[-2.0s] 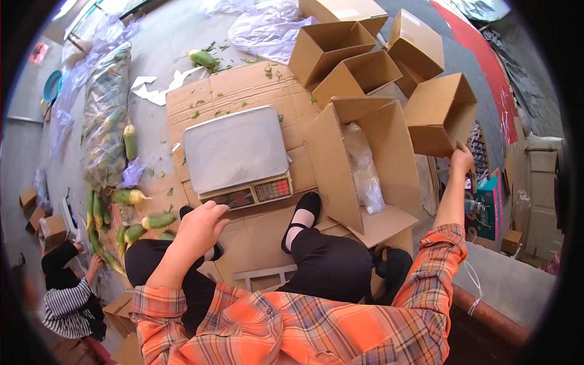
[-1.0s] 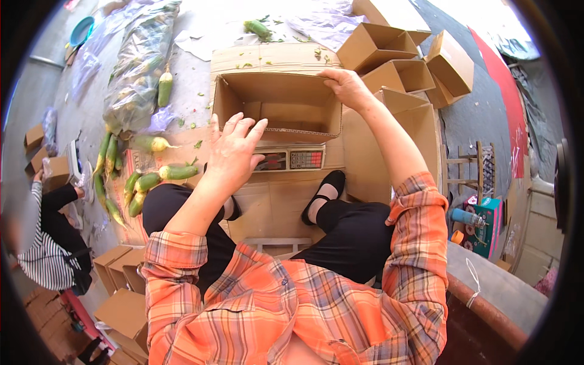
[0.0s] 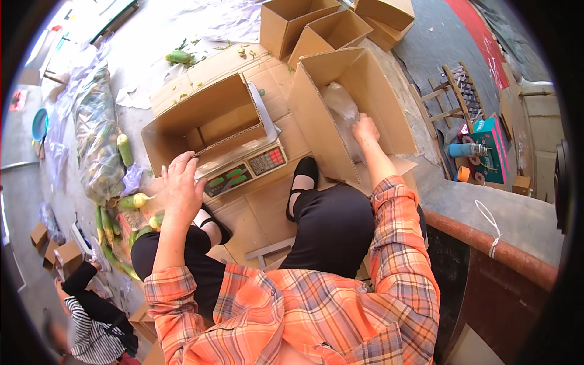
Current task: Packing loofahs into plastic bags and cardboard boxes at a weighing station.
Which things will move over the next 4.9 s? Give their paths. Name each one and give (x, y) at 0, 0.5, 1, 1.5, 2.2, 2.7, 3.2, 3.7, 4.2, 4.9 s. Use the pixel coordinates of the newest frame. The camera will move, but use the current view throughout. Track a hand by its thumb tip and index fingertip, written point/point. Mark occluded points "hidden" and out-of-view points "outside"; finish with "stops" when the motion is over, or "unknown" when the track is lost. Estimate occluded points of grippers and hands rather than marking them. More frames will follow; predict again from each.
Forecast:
clear plastic bag: (343, 114) (373, 98) (296, 88) (221, 151) (217, 186) (173, 155) (169, 153) (196, 157) (201, 169) (215, 144)
left hand: (202, 181)/(196, 160) (204, 180)/(199, 158) (201, 170)/(228, 141) (174, 142)/(187, 136) (219, 189)/(217, 155) (158, 158)/(178, 146) (165, 157)/(173, 146) (173, 173)/(150, 158) (192, 163)/(191, 165) (185, 167)/(175, 157)
right hand: (352, 124)/(361, 122) (397, 79)/(399, 94) (264, 146)/(261, 136) (268, 142)/(269, 113) (220, 149)/(222, 143) (219, 150)/(232, 160) (215, 158)/(218, 159) (214, 147)/(223, 144) (223, 127)/(242, 133) (277, 72)/(283, 78)

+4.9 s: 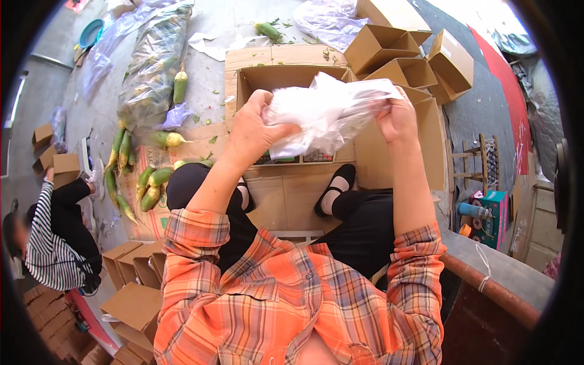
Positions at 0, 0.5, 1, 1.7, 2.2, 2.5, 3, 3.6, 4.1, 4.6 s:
clear plastic bag: (327, 111) (323, 105) (291, 100) (300, 100) (305, 108) (302, 102) (289, 93) (302, 100) (295, 90) (301, 91)
left hand: (286, 117)/(276, 104) (262, 121)/(232, 71) (198, 53)/(204, 40) (191, 91)/(197, 81) (232, 88)/(235, 108) (234, 78)/(235, 101) (236, 75)/(227, 93) (246, 75)/(243, 84) (244, 70)/(244, 83) (256, 79)/(245, 68)
right hand: (386, 84)/(390, 91) (410, 77)/(385, 94) (379, 108)/(376, 96) (387, 90)/(384, 80) (376, 84)/(386, 63) (303, 102)/(306, 92) (301, 110)/(303, 103) (276, 116)/(278, 103) (267, 127)/(260, 122) (271, 126)/(270, 113)

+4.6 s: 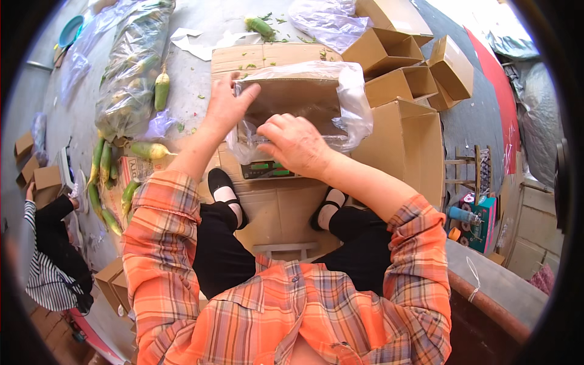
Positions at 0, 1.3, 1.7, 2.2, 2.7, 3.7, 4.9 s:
small brown cardboard box: (297, 108) (301, 116) (304, 115) (299, 116) (295, 125) (301, 109) (302, 121)
clear plastic bag: (301, 108) (301, 116) (308, 114) (283, 127) (286, 133) (301, 110) (306, 121)
left hand: (247, 90)/(234, 76) (236, 98)/(233, 94) (285, 99)/(291, 94) (300, 134)/(314, 127) (300, 135)/(309, 125) (237, 145)/(240, 138) (181, 160)/(181, 161)
right hand: (268, 149)/(266, 135) (369, 134)/(368, 122) (355, 103)/(362, 89) (346, 115)/(353, 94) (344, 117)/(347, 99) (357, 113)/(358, 105) (370, 120)/(370, 118)

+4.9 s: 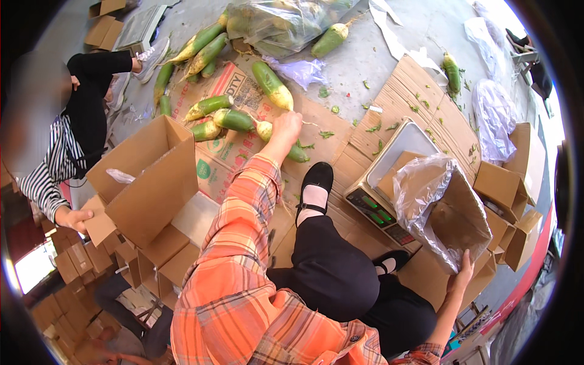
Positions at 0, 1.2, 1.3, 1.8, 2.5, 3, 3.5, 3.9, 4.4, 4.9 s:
green loofah with pale end: (273, 86) (273, 113) (268, 100) (387, 197) (461, 237) (445, 225) stops
left hand: (299, 123)/(297, 123) (184, 122)/(197, 148) (163, 131)/(181, 157) (297, 120)/(294, 194) (472, 206)/(458, 214) (439, 201)/(442, 184) (475, 221)/(472, 211) (472, 219)/(470, 202) (464, 212)/(466, 201) (467, 206)/(468, 196)
right hand: (468, 251)/(467, 245) (465, 249)/(463, 242) (464, 248)/(463, 240) (462, 242)/(464, 230) (463, 240)/(466, 229) (475, 247)/(480, 237) (481, 257)/(485, 249) (480, 256)/(484, 248) (476, 254)/(481, 244) (477, 252)/(477, 242)

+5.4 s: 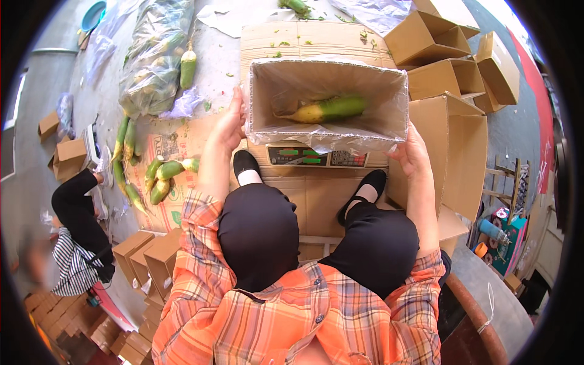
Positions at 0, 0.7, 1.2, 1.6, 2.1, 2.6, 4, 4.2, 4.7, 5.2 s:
small brown cardboard box: (327, 105) (327, 105) (327, 105) (327, 105) (327, 105) (327, 105) (324, 93) (302, 93) (159, 131) (120, 278)
clear plastic bag: (327, 105) (328, 104) (354, 114) (367, 116) (328, 97) (351, 108) (352, 87) (320, 71) (139, 96) (92, 300)
left hand: (232, 84)/(246, 90) (222, 87)/(233, 91) (302, 31)/(332, 40) (380, 146)/(372, 131) (288, 78)/(283, 75) (344, 62)/(353, 83) (333, 123)/(335, 116) (329, 112)/(328, 106) (209, 109)/(207, 107) (109, 283)/(113, 279)
right hand: (409, 113)/(395, 114) (424, 115)/(418, 119) (449, 52)/(400, 41) (382, 68)/(322, 73) (375, 112)/(373, 123) (413, 76)/(372, 63) (422, 86)/(415, 81) (409, 106)/(407, 122) (373, 129)/(372, 123) (371, 130)/(366, 119)

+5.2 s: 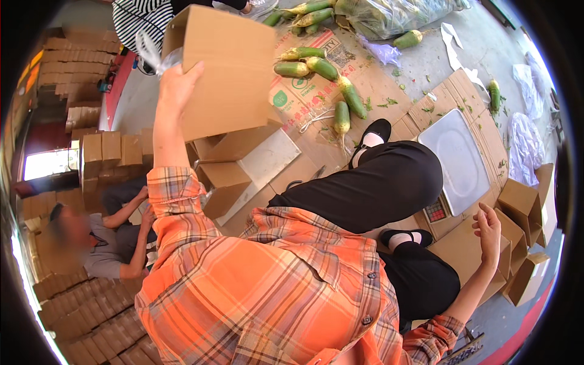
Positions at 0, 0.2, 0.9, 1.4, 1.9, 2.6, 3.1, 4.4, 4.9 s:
small brown cardboard box: (222, 73) (180, 105) (185, 121) (205, 114) (205, 114) (205, 114) (205, 114) hidden hidden
clear plastic bag: (157, 57) (127, 104) (136, 108) hidden hidden hidden hidden hidden hidden
small brown cardboard box: (513, 239) (513, 239) (513, 239) (513, 239) (511, 246) (528, 258) (545, 209) (482, 169) (484, 174)
clear plastic bag: hidden hidden (481, 271) (481, 271) (481, 271) (481, 271) hidden (454, 257) (467, 272)
left hand: (202, 63)/(203, 67) (165, 95)/(164, 98) (166, 85)/(156, 83) (469, 172)/(477, 162) (459, 190)/(464, 181) (466, 178)/(468, 170) (487, 142)/(520, 119) (461, 167)/(461, 164) (460, 179)/(466, 174)
right hand: (480, 211)/(479, 204) (479, 213)/(478, 206) (472, 210)/(473, 206) (500, 219)/(499, 215) (510, 237)/(517, 242) (540, 279)/(538, 277) (542, 249)/(544, 242) (461, 266)/(461, 269) (478, 285)/(466, 289)

